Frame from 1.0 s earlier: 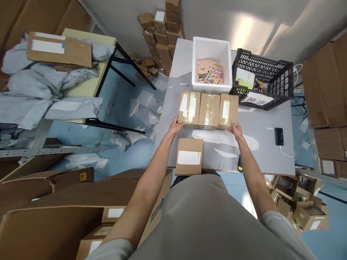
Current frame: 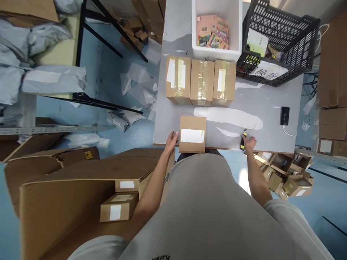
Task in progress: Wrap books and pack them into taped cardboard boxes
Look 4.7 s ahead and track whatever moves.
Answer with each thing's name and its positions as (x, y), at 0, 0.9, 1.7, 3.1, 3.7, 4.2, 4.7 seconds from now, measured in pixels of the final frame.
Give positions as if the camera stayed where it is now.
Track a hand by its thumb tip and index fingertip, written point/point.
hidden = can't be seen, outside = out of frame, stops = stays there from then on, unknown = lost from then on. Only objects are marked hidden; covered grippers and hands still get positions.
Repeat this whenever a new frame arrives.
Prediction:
small labelled cardboard box: (192, 134) (192, 135) (195, 135) (222, 136) stops
yellow and black utility knife: (243, 140) (222, 141) (211, 143) (215, 141) (212, 140) (212, 140) (231, 138)
right hand: (243, 135)/(250, 135) (219, 135)/(219, 138) (209, 136)/(214, 140) (216, 140)/(218, 140) (212, 140)/(214, 137) (212, 139)/(213, 135) (235, 136)/(231, 135)

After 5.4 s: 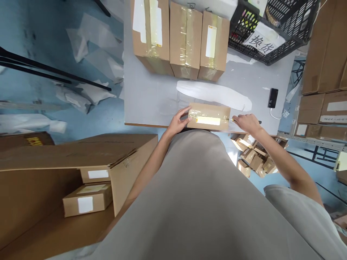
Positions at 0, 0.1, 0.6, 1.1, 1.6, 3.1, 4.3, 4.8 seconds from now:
small labelled cardboard box: (209, 117) (206, 117) (194, 116) (203, 111) (202, 111) (201, 113) (203, 109) (201, 109)
yellow and black utility knife: (236, 120) (236, 123) (222, 122) (222, 101) (207, 116) (191, 130) (225, 119) (220, 118)
left hand: (192, 118)/(191, 107) (188, 117)/(187, 107) (170, 113)/(167, 107) (187, 115)/(184, 104) (187, 108)/(186, 103) (184, 112)/(187, 108) (209, 107)/(209, 103) (215, 111)/(216, 109)
right hand: (234, 121)/(235, 120) (233, 123)/(233, 123) (214, 116)/(219, 123) (213, 103)/(222, 108) (205, 120)/(204, 116) (190, 134)/(192, 130) (223, 119)/(221, 117) (220, 119)/(217, 113)

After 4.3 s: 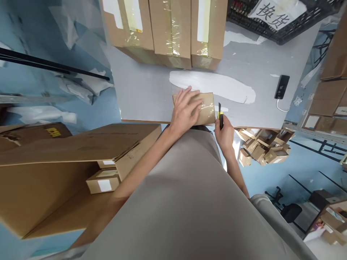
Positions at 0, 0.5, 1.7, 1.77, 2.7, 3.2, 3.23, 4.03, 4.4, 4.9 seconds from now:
small labelled cardboard box: (195, 109) (194, 108) (195, 109) (194, 109) (188, 107) (195, 106) (195, 106) (194, 106) (195, 106) (196, 107)
yellow and black utility knife: (221, 118) (216, 117) (216, 127) (216, 128) (212, 114) (210, 107) (206, 107) (186, 107) (187, 107) (217, 110)
left hand: (202, 107)/(203, 102) (209, 110)/(212, 107) (210, 112)/(213, 105) (210, 112)/(213, 105) (160, 107)/(164, 99) (179, 112)/(178, 98) (180, 113)/(179, 99) (180, 114)/(181, 99) (179, 114)/(180, 99) (179, 113)/(178, 99)
right hand: (219, 119)/(217, 115) (215, 118)/(213, 111) (216, 131)/(217, 125) (216, 132)/(215, 127) unknown

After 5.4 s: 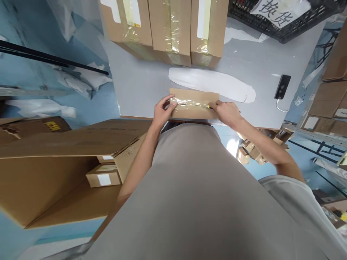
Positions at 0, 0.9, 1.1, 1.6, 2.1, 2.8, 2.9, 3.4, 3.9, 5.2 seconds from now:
small labelled cardboard box: (194, 105) (192, 106) (192, 106) (180, 106) (198, 105) (200, 105) (200, 105) (199, 105) (200, 107) (186, 104)
yellow and black utility knife: (213, 107) (226, 107) (226, 108) (210, 112) (220, 103) (179, 115) (180, 115) (176, 115) (179, 122) (211, 112)
left hand: (177, 103)/(175, 96) (178, 102)/(174, 97) (174, 102)/(170, 96) (150, 100)/(148, 93) unknown
right hand: (219, 108)/(212, 107) (229, 111)/(225, 110) (229, 112)/(225, 111) (199, 105)/(204, 111) (210, 102)/(213, 106) (177, 117)/(179, 112) (177, 117)/(180, 111) (175, 120)/(181, 114) (179, 127)/(184, 122) (211, 114)/(209, 111)

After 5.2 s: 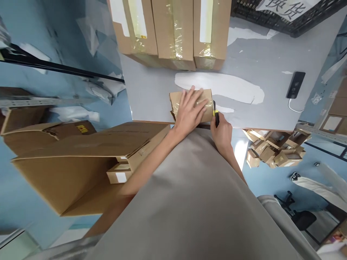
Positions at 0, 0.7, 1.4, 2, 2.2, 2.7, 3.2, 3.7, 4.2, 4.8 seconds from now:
small labelled cardboard box: (191, 107) (193, 107) (193, 107) (194, 108) (194, 108) (196, 106) (204, 104) (205, 105) (179, 105) (181, 109)
yellow and black utility knife: (216, 115) (214, 113) (214, 116) (216, 127) (232, 118) (234, 105) (234, 113) stops
left hand: (206, 108)/(207, 100) (211, 111)/(212, 102) (211, 111)/(213, 103) (210, 112)/(212, 105) (208, 112)/(210, 104) (160, 99)/(164, 99) (184, 101)/(185, 103) (178, 102)/(179, 96) (152, 100)/(153, 95) (152, 98)/(153, 93)
right hand: (215, 118)/(214, 114) (213, 116)/(216, 108) (214, 122)/(214, 116) (215, 133)/(216, 129) (229, 120)/(230, 114) (230, 107)/(235, 97) (211, 109)/(222, 93) (232, 105)/(229, 103) (203, 105)/(203, 102) (204, 110)/(201, 109)

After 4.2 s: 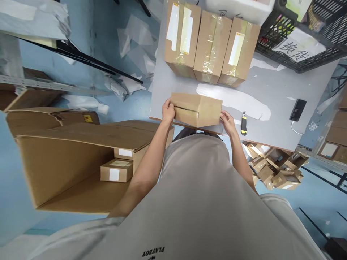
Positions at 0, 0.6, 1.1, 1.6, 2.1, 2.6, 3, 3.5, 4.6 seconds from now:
small labelled cardboard box: (196, 110) (197, 114) (212, 115) (212, 117) (211, 115) (209, 112) (210, 116) (213, 118) (211, 121)
white wrapping paper: hidden hidden hidden (212, 116) (212, 116) (212, 116) (212, 116) (225, 118) (247, 123)
left hand: (175, 102)/(176, 98) (175, 101)/(176, 97) (193, 110)/(193, 107) (195, 125)/(193, 110) (200, 126)/(205, 119) (192, 124)/(188, 114) (195, 122)/(194, 110) (209, 118)/(215, 112) (207, 107)/(206, 107)
right hand: (219, 113)/(218, 111) (218, 118)/(215, 117) (233, 118)/(230, 118) (227, 116)/(234, 105) (229, 107)/(229, 103) (225, 108)/(226, 104) (228, 117)/(230, 108) (237, 121)/(238, 114) (234, 117)/(233, 114)

